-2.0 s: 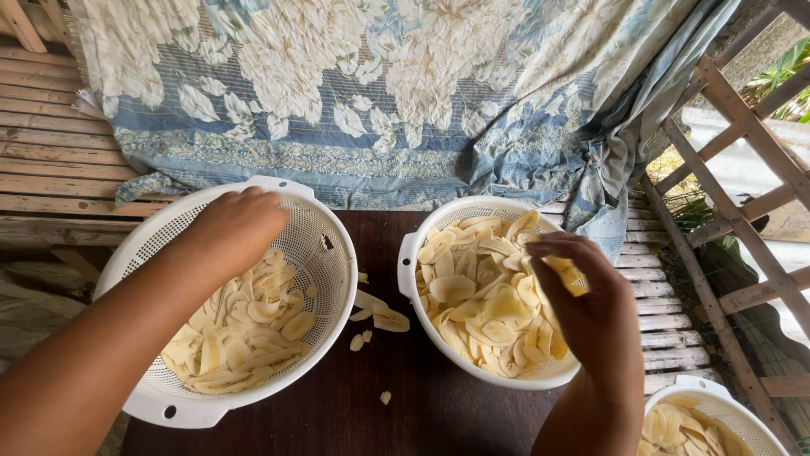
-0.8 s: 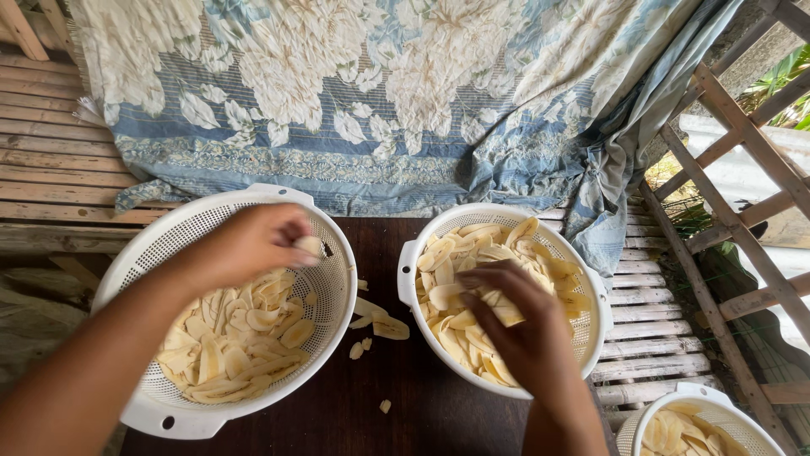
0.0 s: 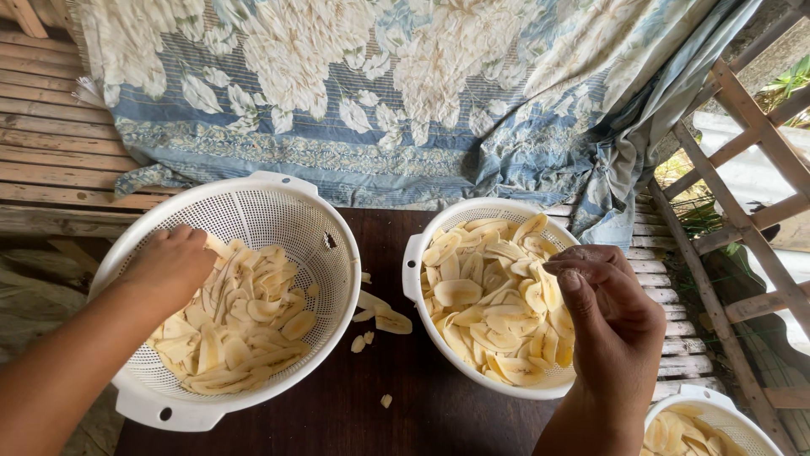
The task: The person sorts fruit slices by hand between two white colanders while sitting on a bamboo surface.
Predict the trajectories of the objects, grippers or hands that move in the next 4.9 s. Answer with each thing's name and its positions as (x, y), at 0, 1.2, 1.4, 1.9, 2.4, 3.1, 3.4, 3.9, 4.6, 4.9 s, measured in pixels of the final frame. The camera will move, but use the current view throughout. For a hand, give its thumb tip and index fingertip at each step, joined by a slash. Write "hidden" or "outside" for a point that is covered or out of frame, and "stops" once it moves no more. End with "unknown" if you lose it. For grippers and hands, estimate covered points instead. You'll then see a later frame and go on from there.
small clump of banana slices: (215, 247) (476, 264) (480, 265) (466, 266) (468, 281) (469, 277) (469, 276) hidden hidden hidden
left hand: (191, 273)/(203, 265) (493, 289)/(472, 264) (496, 283)/(477, 260) (494, 283)/(472, 257) (486, 295)/(469, 253) (489, 304)/(470, 243) (479, 285)/(474, 265) (397, 272)/(404, 236) (266, 294)/(264, 258) (276, 281)/(273, 264)
right hand: (563, 276)/(554, 267) (515, 275)/(513, 257) (506, 286)/(505, 261) (507, 277)/(506, 251) (531, 249)/(531, 236) (478, 288)/(481, 276) (562, 282)/(560, 264) (558, 287)/(558, 272) (545, 296)/(544, 272) (537, 299)/(532, 272)

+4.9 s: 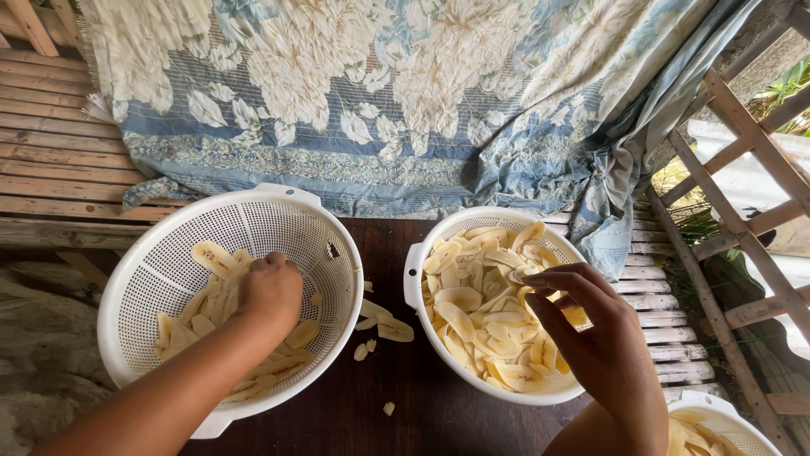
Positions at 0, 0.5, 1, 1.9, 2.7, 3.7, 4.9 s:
large handful of banana slices: (230, 285) (257, 309) (237, 244) (260, 231) (433, 231) (414, 235) (457, 273)
left hand: (279, 290)/(277, 274) (255, 276)/(249, 270) (225, 240)/(234, 227) (217, 223)/(235, 205) (439, 260)/(442, 236) (380, 248)/(393, 226) (441, 281)/(458, 266)
right hand: (534, 304)/(529, 277) (541, 300)/(534, 276) (523, 300)/(517, 277) (377, 333)/(378, 281) (458, 274)/(463, 239) (621, 240)/(626, 224) (515, 264)/(516, 239)

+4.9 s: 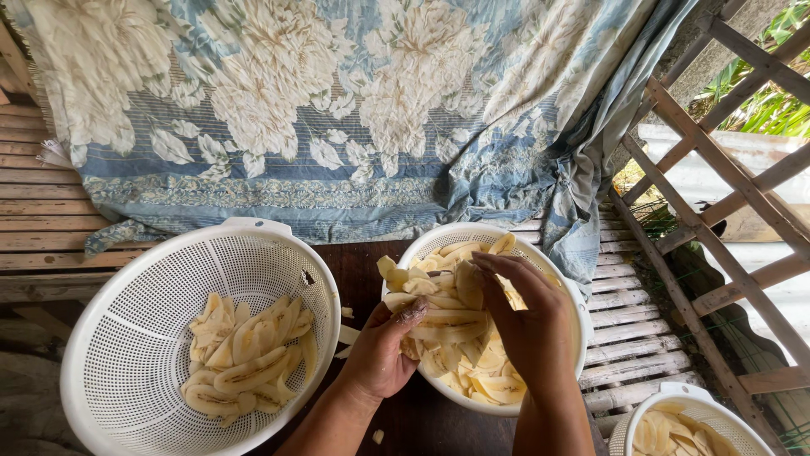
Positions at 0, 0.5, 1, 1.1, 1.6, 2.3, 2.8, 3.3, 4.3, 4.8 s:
large handful of banana slices: (433, 294) (417, 284) (427, 292) (426, 292) (430, 290) (409, 283) (406, 282) (408, 286) (437, 295) (411, 286)
left hand: (417, 303)/(434, 286) (388, 287)/(404, 272) (425, 304)/(440, 289) (426, 304)/(444, 292) (427, 304)/(447, 296) (377, 280)/(394, 266) (384, 289)/(400, 275) (381, 285)/(404, 277) (435, 313)/(436, 295) (424, 307)/(423, 287)
right hand: (485, 281)/(484, 256) (551, 266)/(565, 240) (460, 283)/(463, 260) (464, 285)/(467, 260) (479, 278)/(477, 254) (530, 265)/(525, 251) (443, 300)/(454, 286) (460, 287)/(463, 282) (602, 256)/(613, 248) (457, 292)/(462, 277)

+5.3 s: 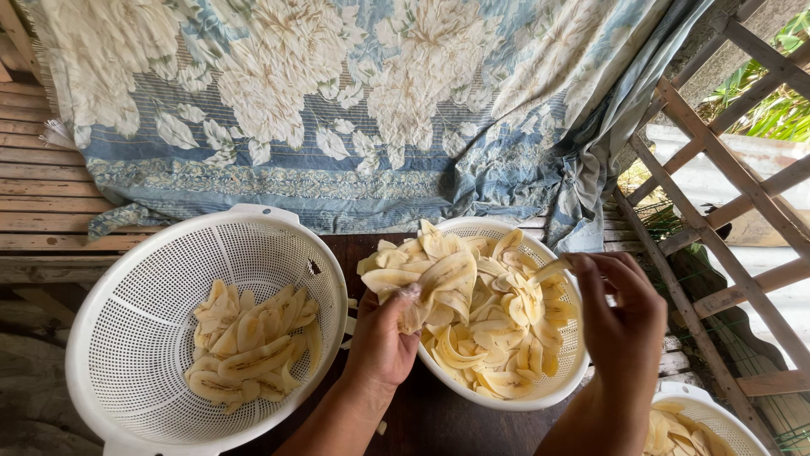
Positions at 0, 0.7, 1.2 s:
large handful of banana slices: (421, 276) (427, 279) (404, 264)
left hand: (411, 290)/(416, 275) (405, 283)/(421, 273) (376, 276)/(385, 256)
right hand: (576, 263)/(571, 256) (489, 280)/(482, 263) (587, 257)/(581, 232)

